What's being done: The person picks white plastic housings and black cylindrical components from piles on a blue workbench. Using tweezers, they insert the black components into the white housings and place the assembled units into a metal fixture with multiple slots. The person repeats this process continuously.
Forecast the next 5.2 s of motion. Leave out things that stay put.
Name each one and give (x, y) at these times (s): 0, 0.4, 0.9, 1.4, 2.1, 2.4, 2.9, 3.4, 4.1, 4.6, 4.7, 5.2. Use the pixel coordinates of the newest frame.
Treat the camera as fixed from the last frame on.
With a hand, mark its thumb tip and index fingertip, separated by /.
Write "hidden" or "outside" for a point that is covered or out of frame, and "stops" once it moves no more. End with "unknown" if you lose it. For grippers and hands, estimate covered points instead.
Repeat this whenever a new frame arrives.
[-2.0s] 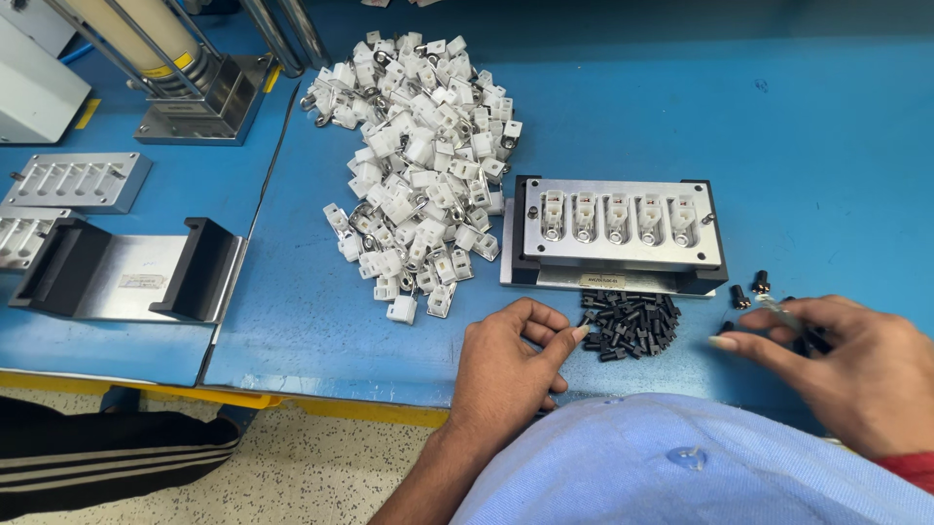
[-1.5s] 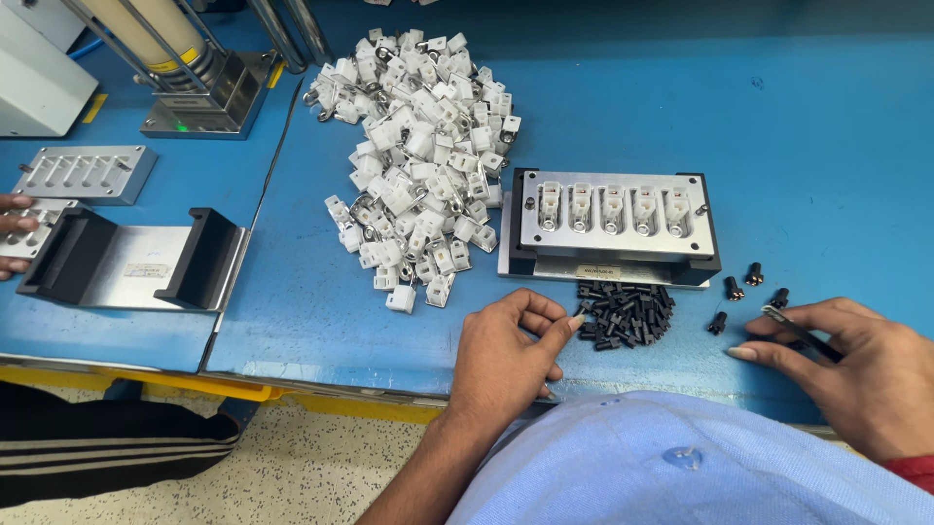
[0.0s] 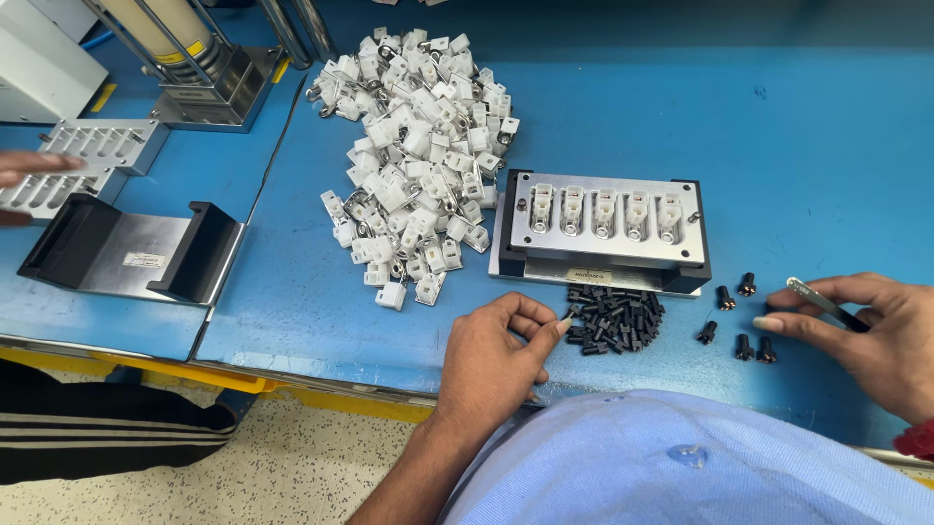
black and silver tweezers: (827, 305) (770, 300) (834, 297) (793, 284) (862, 349) (851, 356) (876, 339) (786, 316) (810, 287) (784, 287) (791, 281) (786, 278)
black cylindrical component: hidden hidden (802, 334) (802, 334) (798, 331) (787, 346) stops
right hand: (772, 328)/(783, 310) (725, 321)/(741, 307) (783, 308)/(790, 296) (751, 300)/(758, 293) (812, 356)/(820, 347) (802, 373)/(817, 368) (817, 344)/(830, 344) (736, 327)/(741, 308) (763, 290)/(773, 278) (749, 303)/(762, 298) (745, 285)/(752, 278) (744, 289)/(751, 272)

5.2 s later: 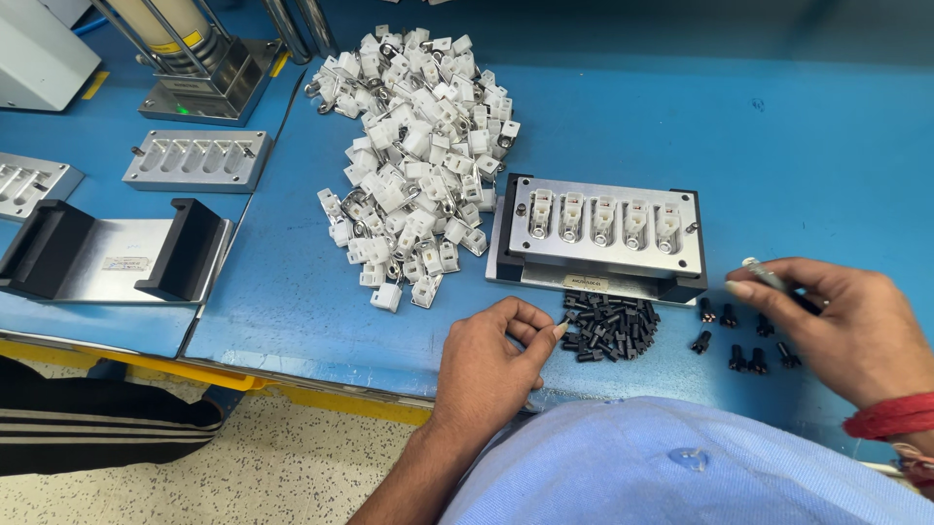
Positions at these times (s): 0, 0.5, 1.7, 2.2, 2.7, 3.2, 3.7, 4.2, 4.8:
black and silver tweezers: (782, 287) (800, 313) (827, 327) (747, 301) (842, 312) (799, 361) (878, 388) (781, 350) (749, 330)
right hand: (741, 297)/(748, 281) (752, 328)/(754, 303) (786, 338)/(789, 328) (694, 328)/(729, 313) (788, 323)/(802, 317) (735, 377)/(756, 353) (805, 398)/(814, 375) (721, 383)/(744, 347) (692, 362)/(720, 338)

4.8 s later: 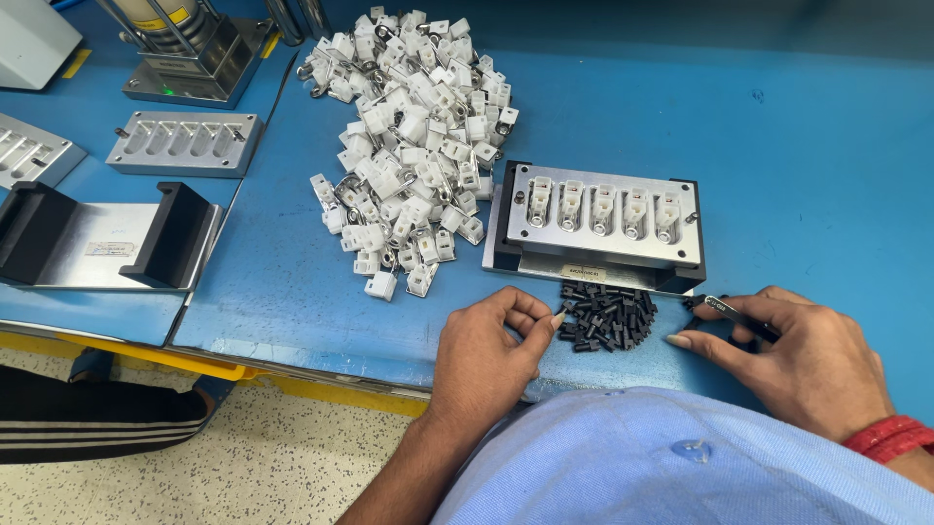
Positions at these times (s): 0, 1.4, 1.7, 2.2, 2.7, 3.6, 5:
black and silver tweezers: (741, 319) (761, 331) (804, 340) (807, 345) (784, 345) (788, 350) (798, 347)
right hand: (685, 351)/(712, 328) (702, 372)/(733, 345) (738, 377)/(758, 344) (748, 383)/(763, 351) (721, 377)/(733, 351) (741, 390)/(753, 362) (751, 390)/(754, 349)

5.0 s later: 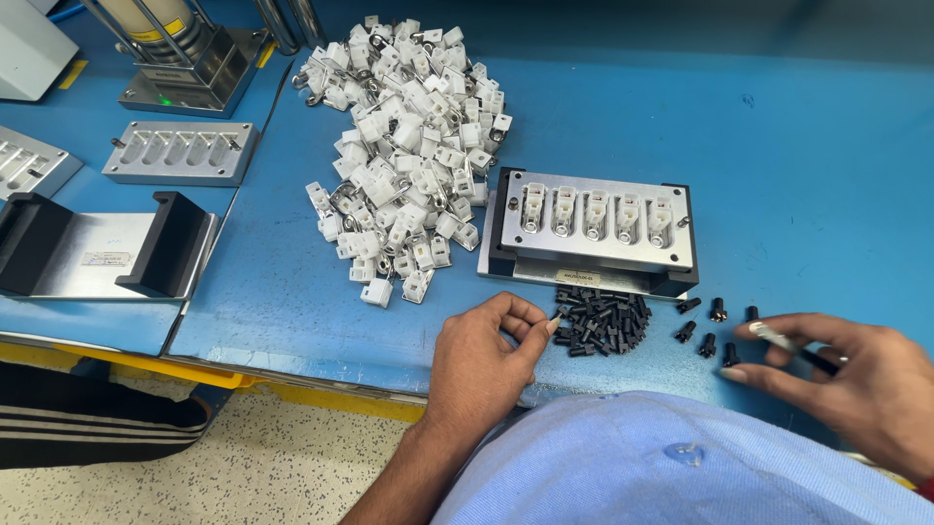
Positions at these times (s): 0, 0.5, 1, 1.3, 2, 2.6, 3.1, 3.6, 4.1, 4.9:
black and silver tweezers: (794, 349) (839, 353) (820, 359) (812, 359) (816, 357) (816, 356) (832, 353) (820, 359) (822, 358) (808, 320)
black cylindrical component: hidden (776, 348) (757, 357) stops
right hand: (748, 392)/(751, 351) (789, 377)/(803, 359) (771, 384)/(778, 364) (764, 389)/(772, 371) (770, 386)/(769, 368) (770, 385)/(772, 371) (775, 386)/(785, 364) (774, 386)/(776, 373) (773, 386)/(778, 373) (764, 334)/(761, 315)

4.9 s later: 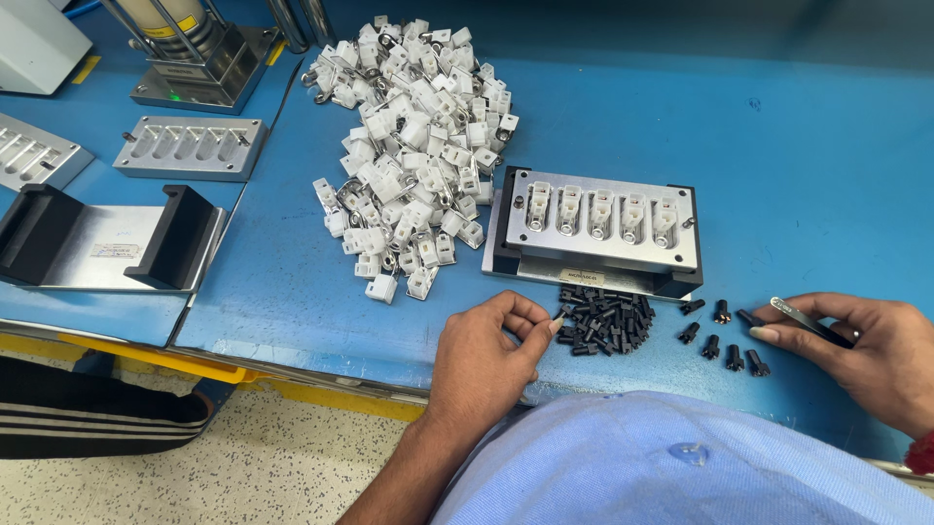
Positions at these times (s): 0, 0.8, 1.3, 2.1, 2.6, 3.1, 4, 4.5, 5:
black and silver tweezers: (811, 324) (803, 323) (804, 327) (773, 301) (764, 298) (772, 307) (766, 303) (758, 293) (780, 292)
right hand: (767, 338)/(764, 318) (757, 341)/(759, 334) (762, 349)/(761, 342) (723, 322)/(731, 307) (716, 321)/(728, 303) (721, 332)/(738, 310) (713, 328)/(738, 309) (704, 320)/(739, 309) (731, 314)/(756, 302)

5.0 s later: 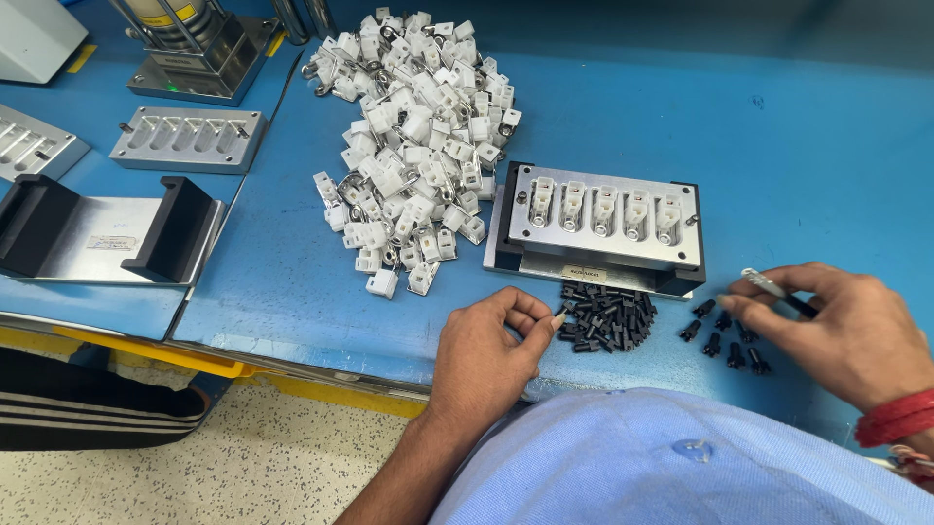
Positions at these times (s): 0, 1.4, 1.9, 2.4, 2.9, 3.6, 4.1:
black and silver tweezers: (781, 293) (750, 305) (750, 308) (797, 293) (807, 326) stops
right hand: (732, 314)/(756, 302) (709, 318)/(716, 314) (708, 320)/(716, 315) (754, 301)/(753, 297) (763, 343)/(752, 328) (754, 339)/(760, 337) (756, 336)/(758, 334)

